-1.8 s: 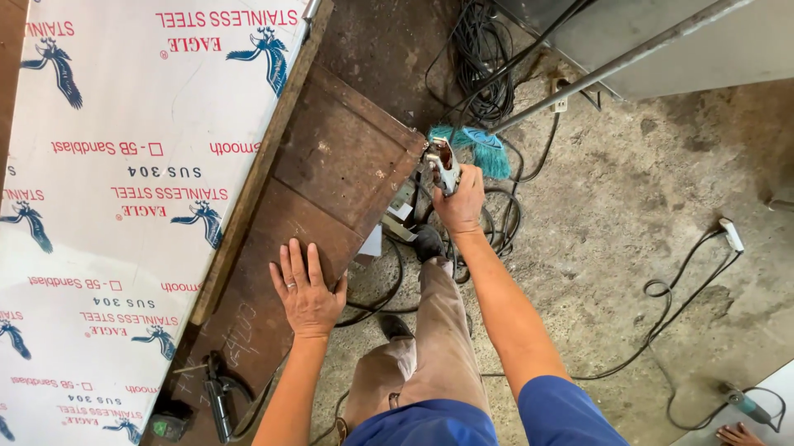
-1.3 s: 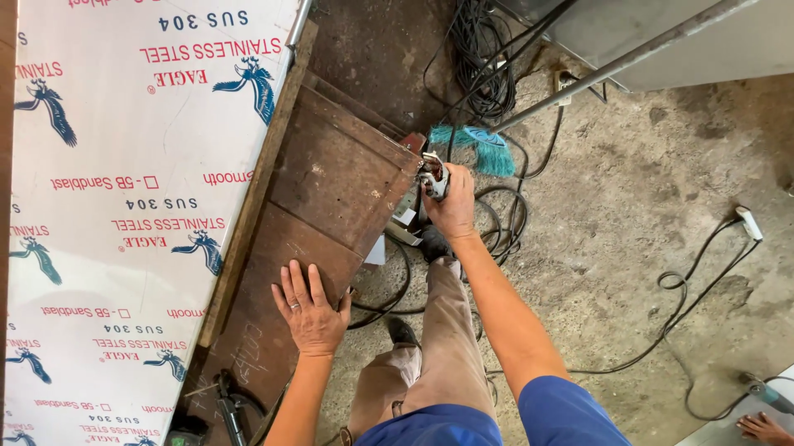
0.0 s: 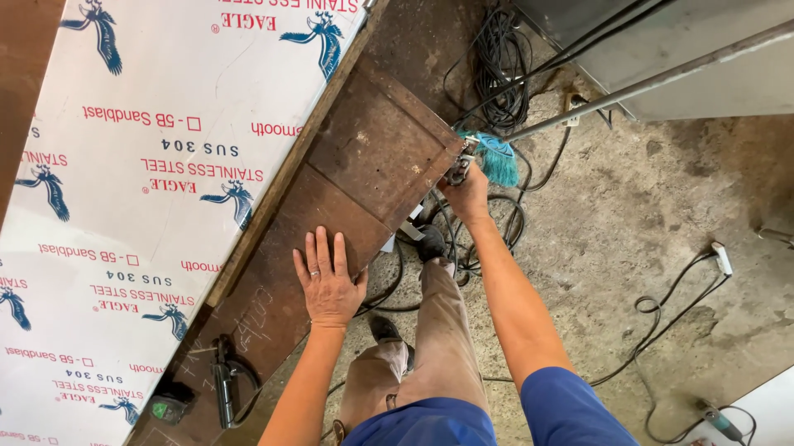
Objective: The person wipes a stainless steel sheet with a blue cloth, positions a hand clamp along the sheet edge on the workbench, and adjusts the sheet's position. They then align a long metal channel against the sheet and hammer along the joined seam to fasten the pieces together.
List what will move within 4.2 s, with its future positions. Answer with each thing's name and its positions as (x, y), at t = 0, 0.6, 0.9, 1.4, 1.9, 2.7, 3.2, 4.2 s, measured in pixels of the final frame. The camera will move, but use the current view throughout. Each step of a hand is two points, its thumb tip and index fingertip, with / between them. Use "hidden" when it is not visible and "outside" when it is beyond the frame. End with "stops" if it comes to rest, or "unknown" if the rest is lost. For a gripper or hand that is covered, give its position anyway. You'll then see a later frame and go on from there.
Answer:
long seamed stainless steel sheet: (143, 204) (143, 204) (143, 204) (143, 204) (143, 204) (143, 204) (143, 204) (21, 443)
black and green tape measure: (170, 404) (170, 404) (170, 404) (170, 404) (170, 404) (170, 404) (170, 404) outside
left hand: (364, 269)/(337, 234) (359, 267)/(334, 234) (355, 268)/(324, 232) (317, 407)/(309, 395) outside outside outside outside
right hand: (437, 177)/(450, 162) (433, 166)/(448, 143) (437, 176)/(467, 148) (337, 314)/(338, 304) (190, 384)/(189, 373) outside outside (145, 427)/(122, 417)

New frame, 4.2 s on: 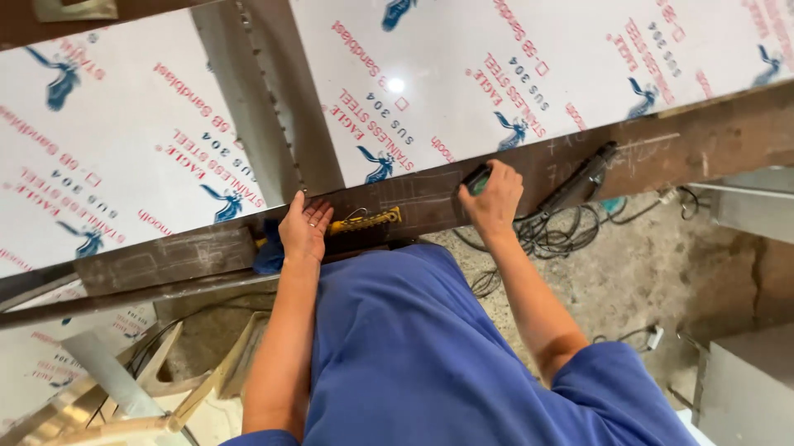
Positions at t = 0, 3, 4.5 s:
long seamed stainless steel sheet: (267, 81) (260, 34) (261, 18)
black and green tape measure: (478, 181) (465, 216) (465, 216)
left hand: (299, 194)/(310, 194) (187, 30)/(161, 40) (178, 28)/(174, 10)
right hand: (463, 185)/(490, 162) outside outside

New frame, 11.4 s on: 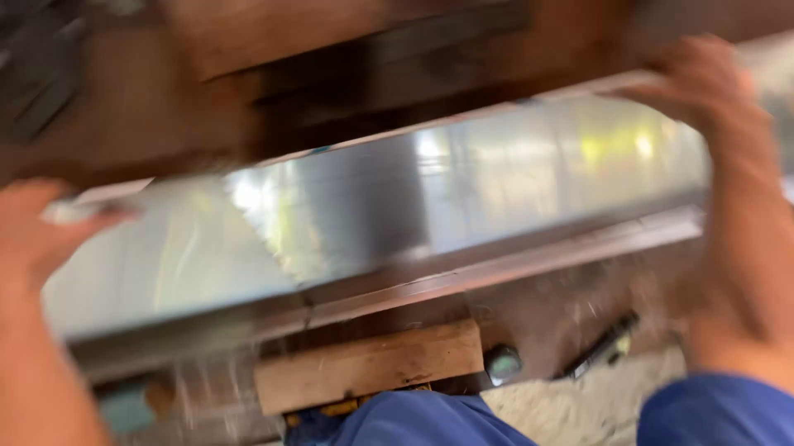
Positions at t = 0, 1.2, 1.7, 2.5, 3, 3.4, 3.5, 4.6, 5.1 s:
long seamed stainless steel sheet: (279, 242) (305, 259) (299, 265) (284, 281) stops
yellow-handled hammer: (341, 406) (341, 406) (341, 406) (341, 406) (341, 406) (341, 406) (344, 415) (393, 344) (376, 256)

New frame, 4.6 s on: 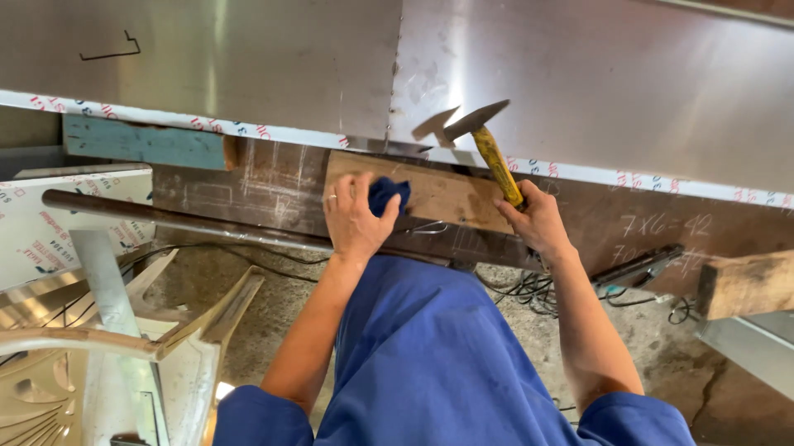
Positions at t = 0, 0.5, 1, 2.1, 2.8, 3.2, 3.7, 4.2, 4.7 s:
blue cloth: (388, 195) hidden hidden (412, 224) stops
yellow-handled hammer: (494, 161) (521, 71) (485, 24) outside (462, 9) (470, 11) outside (465, 13) (497, 16)
left hand: (394, 196)/(369, 174) outside outside outside outside (421, 18)/outside (423, 20)/outside stops
right hand: (497, 201)/(508, 203) (537, 93)/(546, 83) (502, 28)/(515, 30) outside (465, 4)/outside (473, 5)/outside outside (470, 12)/(489, 9) (497, 20)/(514, 17)

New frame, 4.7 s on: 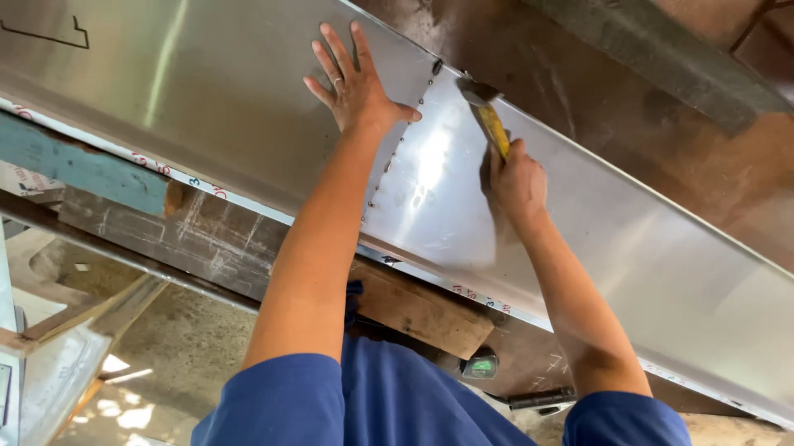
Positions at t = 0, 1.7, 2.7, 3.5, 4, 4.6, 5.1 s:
yellow-handled hammer: (496, 134) (447, 162) (431, 187) (409, 218) (416, 225) (452, 205) (468, 201)
left hand: (419, 121)/(350, 24) (415, 114)/(359, 34) (413, 90)/(389, 80) (409, 88)/(387, 83) (411, 91)/(388, 82) (417, 109)/(349, 17) (422, 98)/outside
right hand: (493, 150)/(511, 152) (446, 168)/(463, 174) (425, 190)/(439, 185) (394, 215)/(408, 206) (405, 226)/(422, 221) (447, 202)/(461, 189) outside

